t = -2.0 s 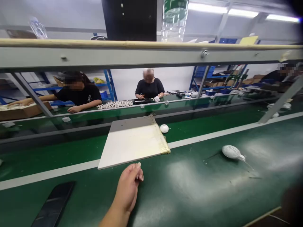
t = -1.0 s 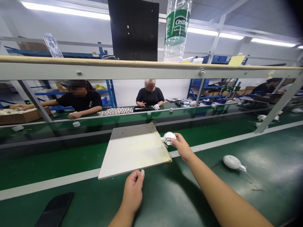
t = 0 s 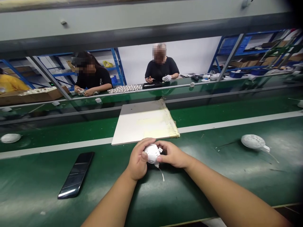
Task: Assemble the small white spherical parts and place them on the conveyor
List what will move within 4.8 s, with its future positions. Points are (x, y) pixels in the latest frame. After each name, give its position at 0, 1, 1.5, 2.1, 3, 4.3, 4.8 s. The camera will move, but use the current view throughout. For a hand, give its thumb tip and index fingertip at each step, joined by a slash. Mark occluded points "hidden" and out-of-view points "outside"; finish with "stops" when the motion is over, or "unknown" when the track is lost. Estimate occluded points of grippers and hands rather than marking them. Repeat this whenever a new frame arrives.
white spherical part with wire: (152, 153) (161, 158) (153, 147) (164, 156) (165, 158) hidden (107, 122)
left hand: (146, 155)/(155, 142) (154, 147)/(162, 154) (139, 140)/(147, 136) (169, 165)/(167, 146) (171, 167)/(168, 151) unknown
right hand: (155, 159)/(151, 148) (160, 140)/(153, 140) (151, 158)/(153, 134) (161, 141)/(156, 136) (158, 144)/(153, 142) (157, 144)/(155, 144) (163, 137)/(154, 140)

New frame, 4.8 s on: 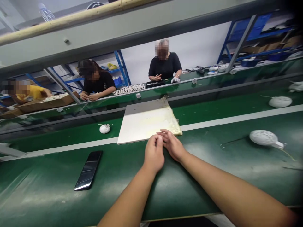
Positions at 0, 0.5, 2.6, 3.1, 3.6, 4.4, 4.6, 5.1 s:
white spherical part with wire: (280, 102) (280, 102) (280, 102) (280, 102) (241, 105) (200, 139) (191, 138) (190, 137)

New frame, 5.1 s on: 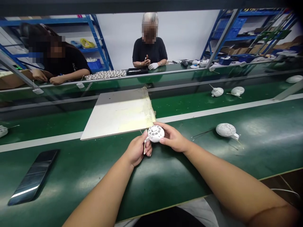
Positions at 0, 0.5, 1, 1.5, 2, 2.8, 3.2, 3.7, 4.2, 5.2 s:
white spherical part with wire: (156, 133) (158, 133) (162, 141) (164, 140) (162, 134) (155, 130) (149, 139) (161, 150) (163, 153) (159, 148)
left hand: (145, 129)/(147, 146) (156, 140)/(150, 144) (163, 145)/(156, 151) (166, 146)/(158, 153) (157, 142)/(155, 143) (144, 132)/(142, 123) (146, 132)/(150, 132) (152, 137)/(165, 140) (159, 140)/(167, 145) (168, 159)/(164, 137)
right hand: (160, 141)/(154, 123) (162, 127)/(154, 128) (170, 141)/(155, 137) (166, 142)/(158, 134) (184, 139)/(166, 122) (154, 140)/(161, 119) (156, 138)/(154, 127) (165, 128)/(152, 129) (166, 129)/(152, 132) (166, 128)/(154, 123)

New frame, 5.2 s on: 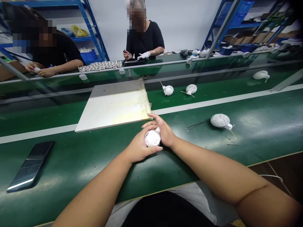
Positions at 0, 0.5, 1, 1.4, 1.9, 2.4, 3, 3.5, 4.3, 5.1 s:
white spherical part with wire: (152, 139) (143, 128) (74, 110) (65, 109) stops
white spherical part with wire: (169, 90) (169, 90) (169, 90) (169, 90) (159, 91) (159, 120) (150, 130) (151, 133) (151, 135) (153, 121)
left hand: (162, 149)/(158, 128) (151, 131)/(145, 120) (70, 101)/(66, 107) (151, 97)/(152, 83) (149, 97)/(145, 92) (139, 126)/(142, 123) (153, 133)/(149, 138) (154, 133)/(148, 136) (155, 135)/(149, 139) (134, 119)/(139, 128)
right hand: (160, 118)/(149, 115) (157, 119)/(150, 114) (149, 118)/(146, 116) (149, 119)/(147, 121) (155, 114)/(155, 108) (151, 122)/(150, 114) (149, 125)/(143, 126) (151, 124)/(143, 127) (150, 126)/(145, 134) (150, 126)/(150, 113)

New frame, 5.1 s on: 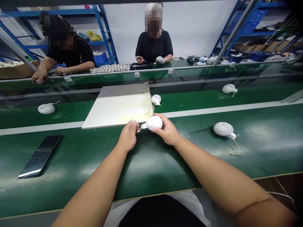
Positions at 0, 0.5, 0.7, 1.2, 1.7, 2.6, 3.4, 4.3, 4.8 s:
white spherical part with wire: (154, 124) (156, 134) (157, 133) (151, 127) (128, 111) (155, 122) (161, 137) (150, 126) (127, 112)
left hand: (137, 121)/(141, 130) (153, 134)/(147, 136) (155, 136)/(148, 137) (141, 121)/(143, 136) (123, 116)/(130, 128) (140, 123)/(140, 126) (147, 129)/(160, 134) (139, 125)/(144, 122) (129, 116)/(124, 109)
right hand: (152, 129)/(152, 116) (167, 125)/(155, 117) (168, 128)/(153, 121) (171, 118)/(159, 116) (161, 118)/(158, 123) (149, 131)/(150, 118) (160, 121)/(149, 122) (145, 139)/(153, 113) (150, 130)/(154, 111)

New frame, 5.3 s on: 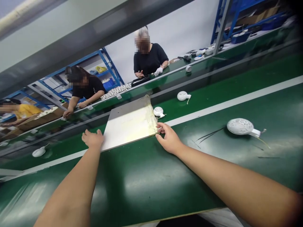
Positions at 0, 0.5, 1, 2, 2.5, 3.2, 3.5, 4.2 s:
white spherical part with wire: (105, 139) (84, 141) stops
white spherical part with wire: (158, 112) (159, 110) (148, 140) (146, 146) (159, 154) (151, 144) (134, 139) (104, 129)
white spherical part with wire: (182, 96) (182, 96) (182, 96) (182, 96) (182, 96) (182, 96) (182, 96) (163, 103)
left hand: (101, 129)/(93, 128) (162, 111)/(158, 106) (149, 147)/(147, 133) (159, 150)/(151, 134) (171, 160)/(166, 142) (158, 145)/(153, 135) unknown
right hand: (158, 135)/(156, 125) (163, 128)/(161, 123) (153, 143)/(150, 139) (161, 141)/(159, 125) (159, 136)/(154, 133) (163, 130)/(159, 128) (157, 131)/(156, 130) (157, 133)/(156, 137)

